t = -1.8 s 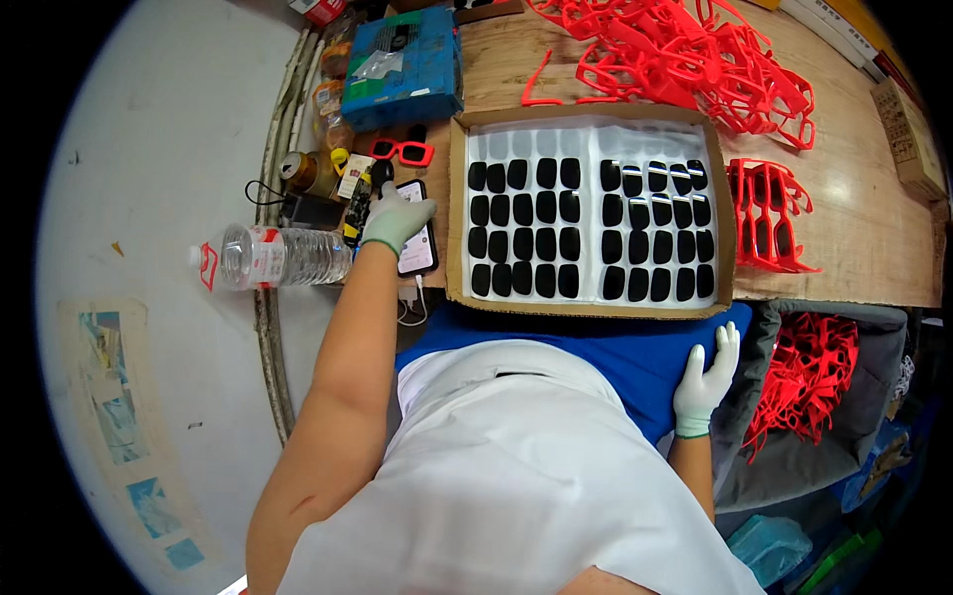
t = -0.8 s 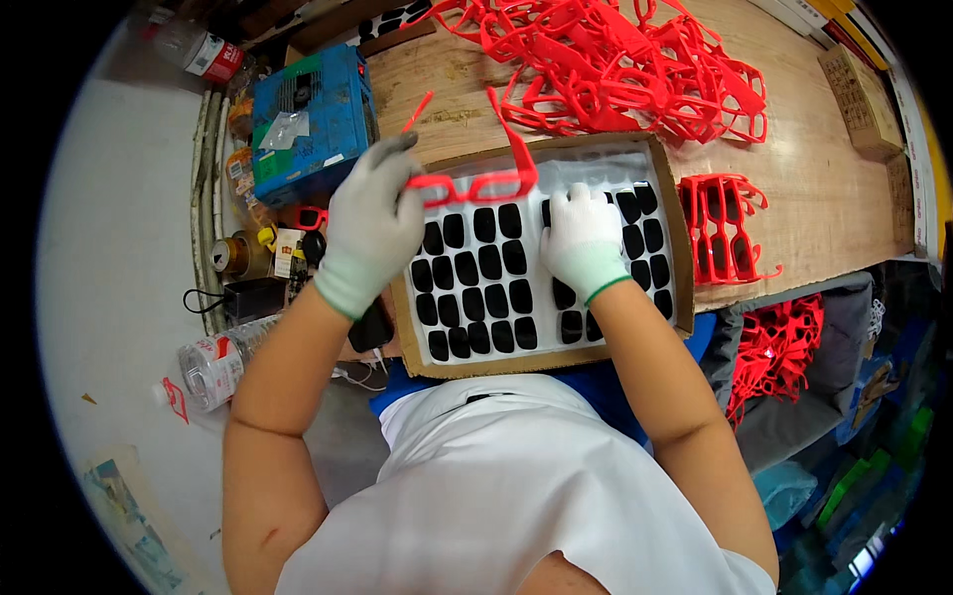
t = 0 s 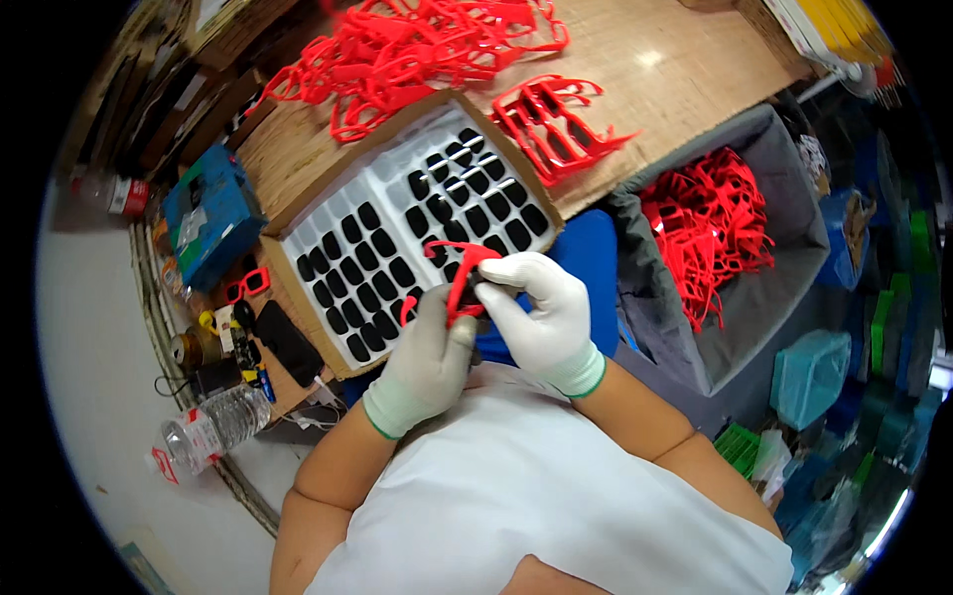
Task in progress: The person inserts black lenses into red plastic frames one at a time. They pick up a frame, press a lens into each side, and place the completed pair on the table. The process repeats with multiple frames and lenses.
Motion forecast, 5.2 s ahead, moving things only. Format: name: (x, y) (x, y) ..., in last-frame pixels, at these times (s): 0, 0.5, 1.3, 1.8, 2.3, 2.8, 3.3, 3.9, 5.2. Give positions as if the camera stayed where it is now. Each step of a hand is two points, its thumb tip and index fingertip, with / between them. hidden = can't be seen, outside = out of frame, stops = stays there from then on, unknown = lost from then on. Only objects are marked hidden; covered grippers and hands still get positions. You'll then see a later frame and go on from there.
red plastic sunglasses frame: (456, 286) (451, 309) (419, 298) (417, 302) (416, 307) (413, 323) stops
black lens: (471, 289) (457, 319) (412, 312) (406, 310) (406, 322) (403, 336) (405, 329) (401, 329) (404, 338)
left hand: (469, 319)/(465, 294) (445, 344)/(459, 333) (404, 337)/(419, 329) (395, 327)/(415, 319) (395, 337)/(408, 338) (392, 352)/(411, 346) (399, 343)/(404, 341) (399, 339)/(405, 341) (401, 353)/(405, 347)
right hand: (488, 291)/(485, 273) (470, 306)/(457, 312) (431, 299)/(418, 307) (423, 297)/(411, 303) (420, 316)/(420, 318) (420, 325)/(406, 326) (415, 324)/(417, 325) (412, 309)/(394, 317) (422, 326)/(414, 332)

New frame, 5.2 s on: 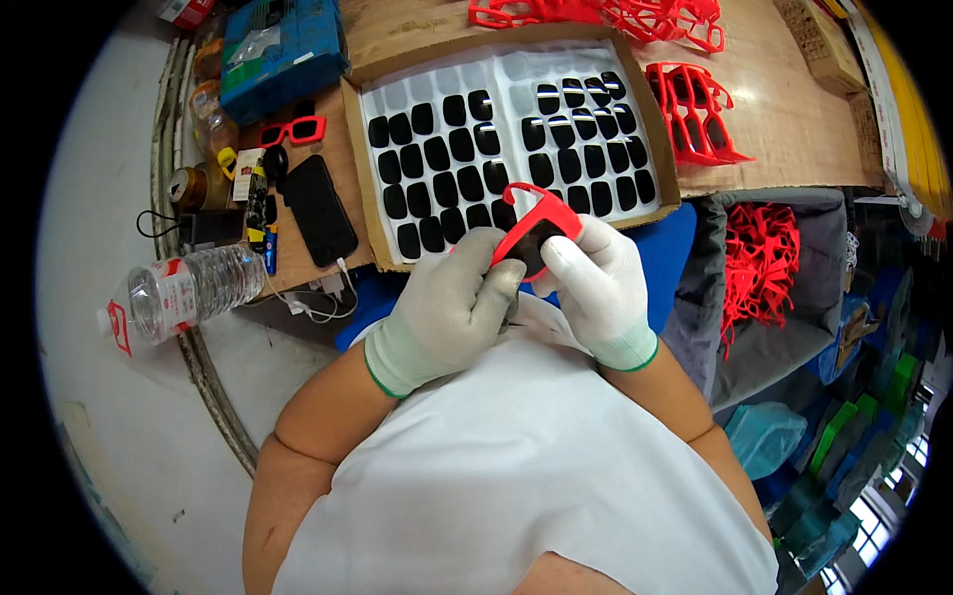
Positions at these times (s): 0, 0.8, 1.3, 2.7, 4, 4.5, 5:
red plastic sunglasses frame: (526, 232) (514, 248) (522, 227) (540, 227) (527, 236) (526, 229) (518, 237)
black lens: (533, 248) (528, 258) (529, 242) (553, 247) (542, 250) (537, 251) (531, 250)
left hand: (520, 265)/(514, 259) (495, 276)/(513, 269) (506, 261)/(510, 255) (514, 263)/(518, 270) (521, 263)/(503, 275) (511, 264)/(514, 278) (525, 293)/(515, 267)
right hand: (553, 243)/(531, 246) (553, 252)/(524, 239) (544, 234)/(522, 235) (583, 241)/(549, 226) (547, 259)/(525, 241) (557, 246)/(529, 239) (551, 246)/(527, 240)

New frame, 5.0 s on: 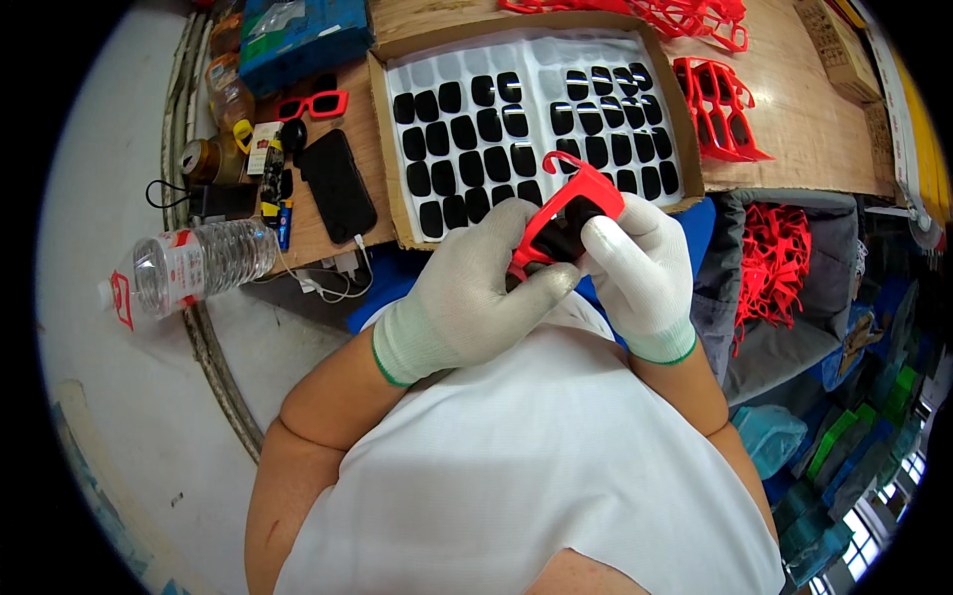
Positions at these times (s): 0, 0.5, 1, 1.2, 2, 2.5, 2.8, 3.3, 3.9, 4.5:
red plastic sunglasses frame: (554, 216) (557, 211) (548, 210) (562, 218) (582, 178) (540, 243) (512, 244) (613, 117) (644, 165) (617, 163)
black lens: (567, 229) (558, 234) (557, 229) (569, 234) (590, 198) (546, 258) (515, 253) (638, 158) (650, 213) (641, 225)
black lens: (509, 88) (509, 88) (509, 88) (509, 88) (509, 88) (509, 88) (509, 88) (497, 87) (582, 184) (611, 152)
left hand: (560, 272)/(548, 247) (564, 260)/(547, 251) (530, 251)/(527, 247) (546, 255)/(541, 234) (554, 217)/(560, 187) (528, 275)/(517, 247) (494, 247)/(487, 237) (502, 110)/(485, 86) (574, 151)/(562, 147) (601, 133)/(607, 137)
right hand: (589, 225)/(564, 218) (571, 234)/(552, 227) (567, 236)/(548, 224) (566, 246)/(556, 229) (585, 205)/(576, 191) (580, 252)/(572, 184) (549, 242)/(536, 238) (661, 169)/(621, 159) (649, 211)/(637, 139) (628, 176)/(598, 176)

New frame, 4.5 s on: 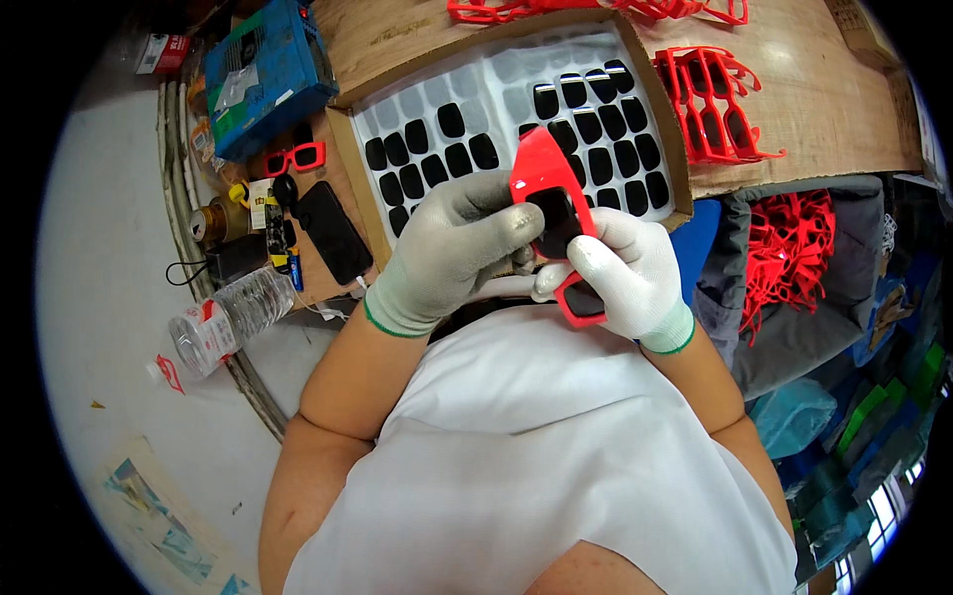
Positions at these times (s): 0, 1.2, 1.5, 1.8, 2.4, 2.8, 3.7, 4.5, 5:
red plastic sunglasses frame: (560, 231) (557, 210) (539, 203) (541, 205) (523, 204) (512, 204) (533, 202) (740, 112) (746, 107)
red plastic sunglasses frame: hidden hidden hidden hidden hidden hidden hidden outside (368, 120)
black lens: (584, 299) (581, 277) (567, 273) (568, 275) (547, 286) (543, 271) hidden (739, 146) (754, 132)
black lens: (552, 220) (553, 210) (539, 206) (543, 218) (524, 210) (508, 197) (530, 209) (737, 85) (741, 75)
left hand: (533, 210)/(550, 199) (535, 207)/(542, 195) (527, 197)/(528, 194) (530, 210)/(533, 201) (504, 203)/(517, 195) (496, 200)/(504, 185) (527, 215)/(530, 165) outside (393, 158)/(394, 148)
right hand: (574, 243)/(544, 241) (576, 229)/(548, 234) (563, 224)/(541, 226) (565, 234)/(542, 227) (536, 234)/(523, 247) (519, 221)/(511, 231) (561, 271)/(518, 209) (743, 93)/(741, 98) (547, 114)/(561, 89)

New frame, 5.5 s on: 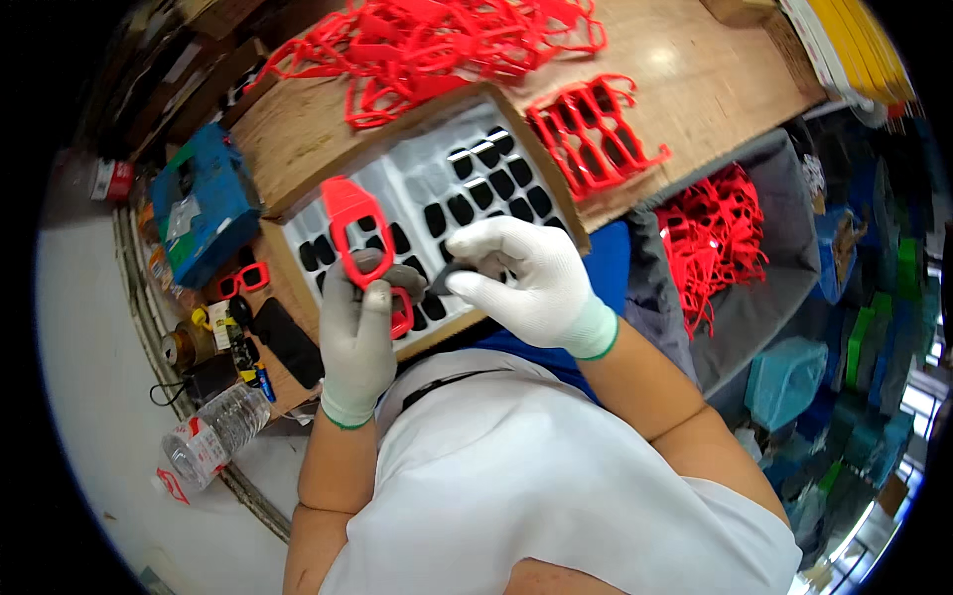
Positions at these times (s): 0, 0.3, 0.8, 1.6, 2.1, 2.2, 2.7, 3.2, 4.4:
red plastic sunglasses frame: (372, 260) (455, 248) (479, 273) (487, 274) (475, 286) (476, 286) (478, 276) (468, 283) (470, 286)
black lens: (451, 278) (464, 249) (488, 289) (492, 282) (486, 291) (487, 292) (487, 287) (477, 294) (480, 297)
left hand: (400, 303)/(391, 279) (466, 312)/(454, 275) (475, 322)/(485, 299) (478, 304)/(486, 294) (465, 308)/(479, 309) (466, 308)/(478, 311) (467, 307)/(474, 310) (455, 311)/(464, 307) (460, 319)/(471, 311)
right hand: (459, 269)/(459, 247) (488, 251)/(479, 233) (509, 272)/(485, 280) (510, 271)/(488, 270) (504, 288)/(481, 285) (504, 289)/(480, 287) (501, 282)/(476, 282) (494, 291)/(470, 290) (494, 291)/(474, 287)

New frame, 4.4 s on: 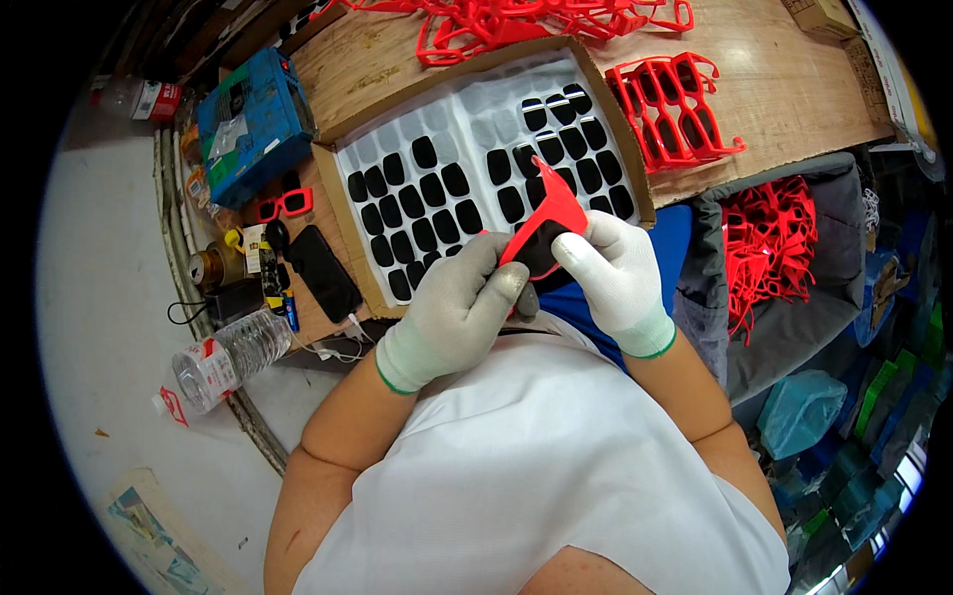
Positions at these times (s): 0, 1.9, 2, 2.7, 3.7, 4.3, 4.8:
red plastic sunglasses frame: (533, 235) (522, 235) (522, 235) (506, 241) (549, 255) (602, 250) (538, 245)
black lens: (541, 250) (530, 250) (530, 251) (516, 258) (585, 295) (610, 314) (558, 307)
black lens: (424, 152) (424, 152) (424, 152) (424, 152) (422, 152) (497, 216) (532, 245)
left hand: (517, 268)/(528, 263) (518, 270)/(500, 277) (518, 269)/(500, 276) (495, 281)/(494, 242) (428, 165)/(406, 148) (481, 203)/(468, 193) (509, 244)/(526, 225)
right hand: (558, 244)/(537, 238) (533, 246)/(532, 252) (533, 247)/(532, 251) (515, 269)/(506, 260) (605, 305)/(586, 287) (599, 312)/(590, 248) (553, 278)/(534, 271)

